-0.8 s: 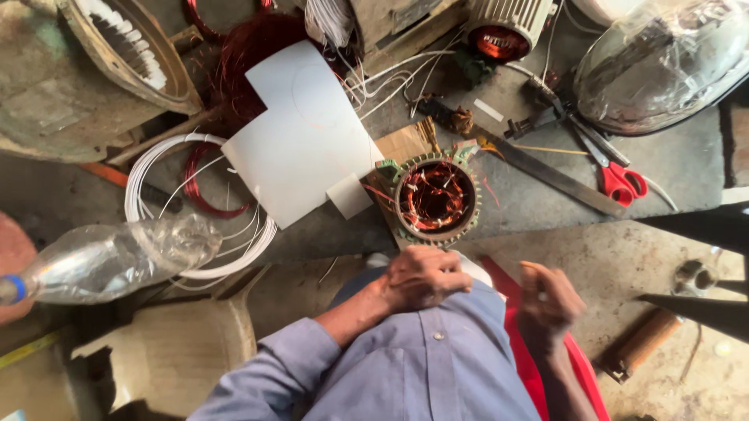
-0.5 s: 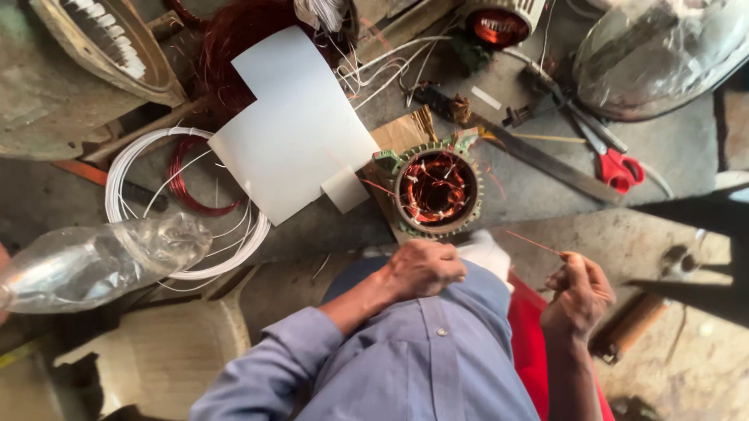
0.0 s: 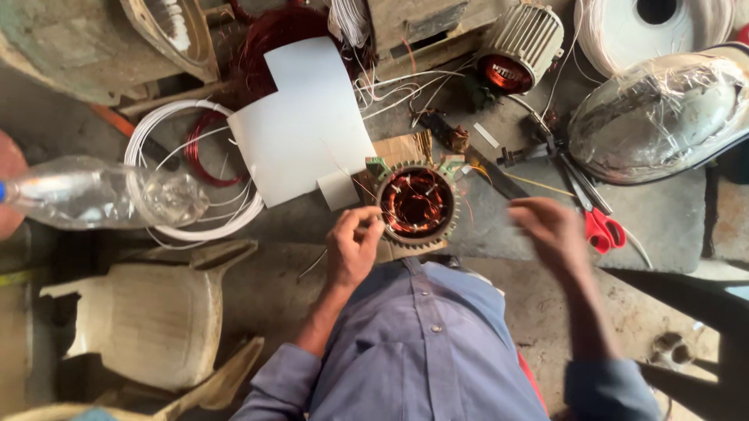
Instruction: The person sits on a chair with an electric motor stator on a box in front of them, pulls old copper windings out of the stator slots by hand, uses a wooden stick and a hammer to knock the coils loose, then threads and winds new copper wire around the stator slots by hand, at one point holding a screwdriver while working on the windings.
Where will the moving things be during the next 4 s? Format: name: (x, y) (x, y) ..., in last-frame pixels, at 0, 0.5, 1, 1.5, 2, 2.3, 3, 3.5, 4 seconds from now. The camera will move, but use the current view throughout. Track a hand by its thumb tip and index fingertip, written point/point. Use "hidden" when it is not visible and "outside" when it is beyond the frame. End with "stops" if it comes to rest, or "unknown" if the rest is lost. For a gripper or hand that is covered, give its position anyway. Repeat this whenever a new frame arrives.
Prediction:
thin copper lead wire: (365, 193) (367, 219) (352, 182) (381, 232) (355, 210) stops
left hand: (381, 221)/(380, 213) (384, 257)/(385, 251) (363, 209)/(355, 191) (371, 227)/(379, 224) (354, 250)/(344, 240) (412, 256)/(420, 248) (399, 263)/(402, 255) (372, 245)/(369, 241) (405, 257)/(412, 247)
right hand: (520, 216)/(517, 207) (431, 147)/(427, 131) (457, 286)/(451, 268) (482, 273)/(490, 237) (483, 285)/(483, 278) (471, 280)/(472, 276) (419, 262)/(419, 228) (391, 247)/(408, 229) (414, 233)/(411, 229)

